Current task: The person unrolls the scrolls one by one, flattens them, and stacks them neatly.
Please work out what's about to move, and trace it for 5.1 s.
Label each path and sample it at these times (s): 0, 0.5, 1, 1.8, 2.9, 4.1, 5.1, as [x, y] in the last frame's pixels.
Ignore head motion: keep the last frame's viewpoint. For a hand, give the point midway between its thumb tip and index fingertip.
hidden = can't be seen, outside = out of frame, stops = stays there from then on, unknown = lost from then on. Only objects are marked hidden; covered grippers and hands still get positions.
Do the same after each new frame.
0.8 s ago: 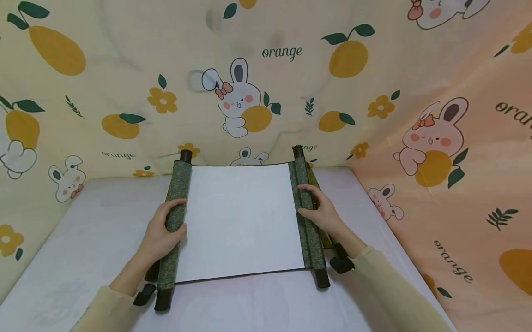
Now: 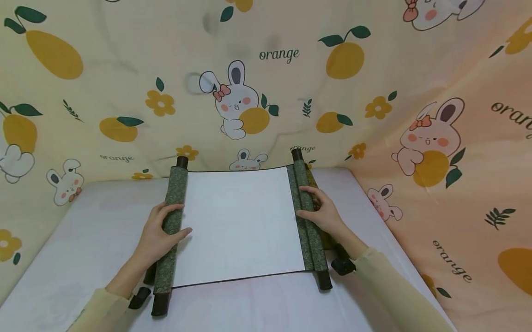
left hand: [191, 218] [182, 214] [178, 214] [181, 216] [182, 218] [181, 220] [167, 220]
right hand: [304, 199] [305, 198] [308, 198] [313, 199] [317, 199] [324, 200] [332, 199]

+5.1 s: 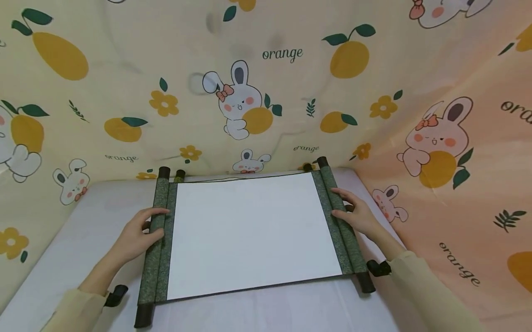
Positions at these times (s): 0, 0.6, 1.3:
green-bordered white scroll: [248, 233] [243, 230] [232, 223]
left hand: [170, 220] [173, 216] [164, 209]
right hand: [336, 199] [327, 201] [312, 198]

